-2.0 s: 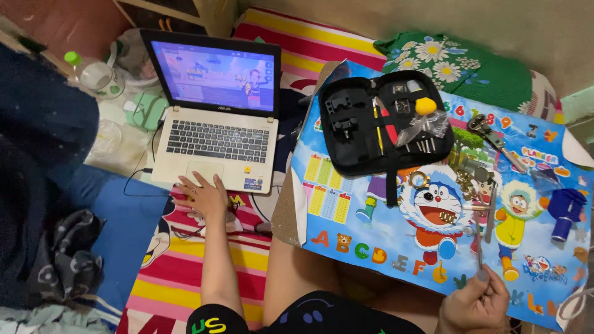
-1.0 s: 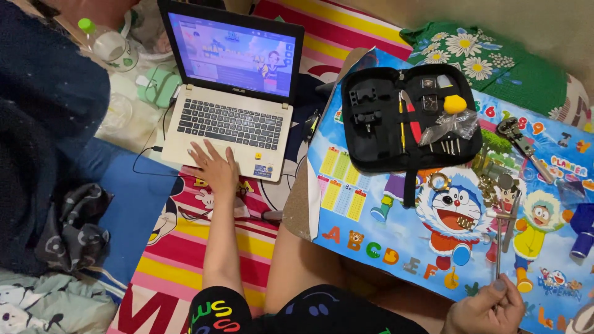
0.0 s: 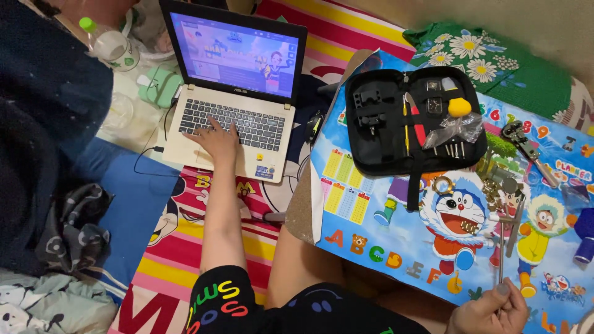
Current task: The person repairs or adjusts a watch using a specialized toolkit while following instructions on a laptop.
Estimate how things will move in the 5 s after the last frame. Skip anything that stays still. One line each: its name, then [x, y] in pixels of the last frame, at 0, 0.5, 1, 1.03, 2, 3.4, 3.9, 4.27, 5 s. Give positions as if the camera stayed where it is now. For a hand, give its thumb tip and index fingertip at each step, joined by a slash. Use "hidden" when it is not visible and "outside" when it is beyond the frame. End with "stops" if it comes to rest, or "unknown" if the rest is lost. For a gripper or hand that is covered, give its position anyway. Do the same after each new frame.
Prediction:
left hand: [232, 123]/[208, 118] [235, 101]/[210, 105] [240, 99]/[212, 102] [240, 99]/[212, 101] [223, 153]/[189, 147] [209, 149]/[182, 146] [218, 159]/[191, 152] [226, 156]/[209, 145] [229, 111]/[201, 111]

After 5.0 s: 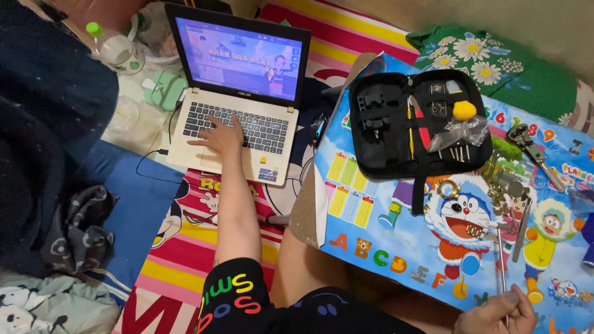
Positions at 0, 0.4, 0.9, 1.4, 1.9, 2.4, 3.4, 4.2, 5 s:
small metal watchmaker's hammer: [501, 263] [497, 261] [497, 263] [500, 269] [500, 271] [496, 271] [493, 270] stops
left hand: [234, 115]/[206, 116] [244, 107]/[217, 108] [235, 137]/[209, 133] [242, 167]/[227, 160] [246, 165]/[226, 156] [246, 167]/[219, 157] [239, 168]/[223, 164] [241, 170]/[222, 166] [244, 175]/[222, 165]

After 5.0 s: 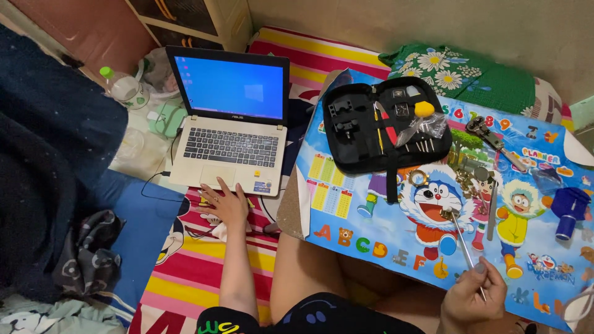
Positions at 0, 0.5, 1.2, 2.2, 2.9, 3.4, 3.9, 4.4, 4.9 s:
small metal watchmaker's hammer: [464, 244] [464, 243] [464, 244] [463, 247] [472, 248] [477, 244] [458, 225] [461, 222] [464, 223]
left hand: [237, 183]/[218, 177] [239, 178]/[221, 175] [244, 176]/[224, 168] [233, 178]/[209, 171] [425, 229]/[428, 203] [468, 255]/[460, 222] [444, 231]/[430, 201] [441, 230]/[422, 201] [430, 226]/[421, 207]
right hand: [484, 266]/[483, 258] [485, 265]/[483, 258] [485, 265]/[483, 259] [485, 267]/[483, 259] [494, 281]/[485, 271] [489, 275]/[484, 259] [465, 251]/[461, 246] [472, 249]/[464, 243] [475, 255]/[467, 247]

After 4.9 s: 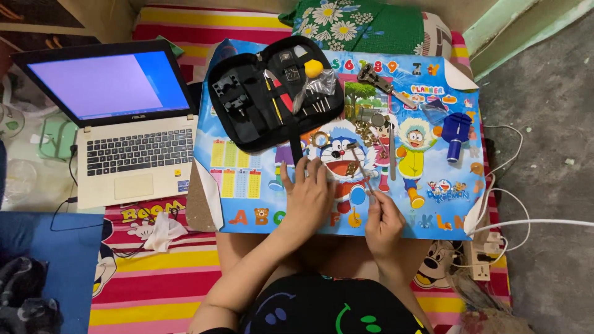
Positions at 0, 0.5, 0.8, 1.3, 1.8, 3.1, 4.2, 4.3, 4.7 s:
small metal watchmaker's hammer: [363, 172] [358, 174] [353, 175] [350, 178] [352, 180] [356, 184] [352, 184] stops
right hand: [375, 199]/[370, 193] [370, 196]/[365, 192] [368, 197]/[364, 192] [364, 198]/[361, 197] [363, 199]/[362, 197] [365, 203]/[361, 199] [362, 202]/[358, 197] stops

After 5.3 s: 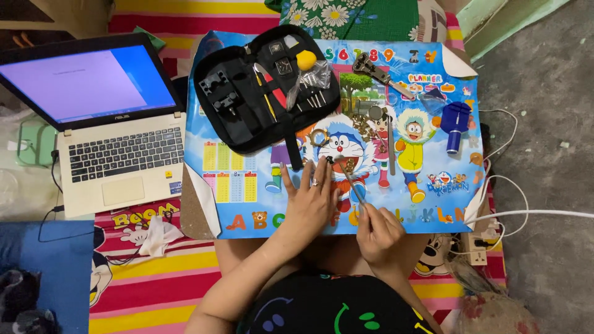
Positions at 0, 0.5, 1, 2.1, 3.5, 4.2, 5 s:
small metal watchmaker's hammer: [353, 186] [351, 186] [350, 188] [355, 183] [354, 167] [364, 166] [363, 166]
small round black watch part: [329, 160] [329, 159] [329, 161] [329, 165] [325, 177] stops
left hand: [339, 188]/[329, 166] [338, 188]/[329, 166] [338, 189]/[328, 167] [333, 186]/[326, 173] [143, 197]/[135, 197] [157, 186]/[130, 186] [152, 179]/[125, 176]
right hand: [361, 204]/[361, 203] [360, 206]/[360, 206] [360, 207]/[359, 205] [366, 206]/[364, 206] [368, 194]/[366, 192] [375, 191]/[375, 186] [375, 192]/[374, 185]

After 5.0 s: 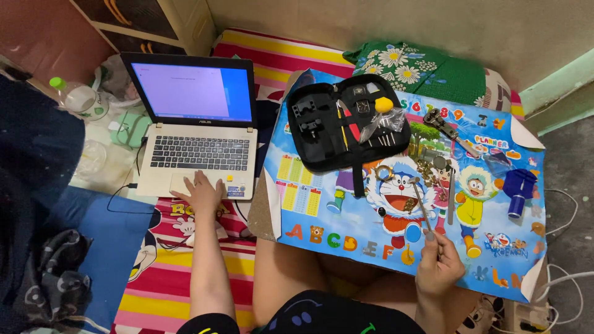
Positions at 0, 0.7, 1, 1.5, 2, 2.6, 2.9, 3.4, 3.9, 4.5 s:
left hand: [217, 179]/[195, 171] [210, 182]/[193, 181] [203, 175]/[182, 172] [197, 174]/[179, 171] [205, 177]/[187, 180] [206, 176]/[189, 179] [205, 177]/[188, 174] [195, 177]/[161, 181] [251, 181]/[218, 170] [396, 254]/[394, 215]

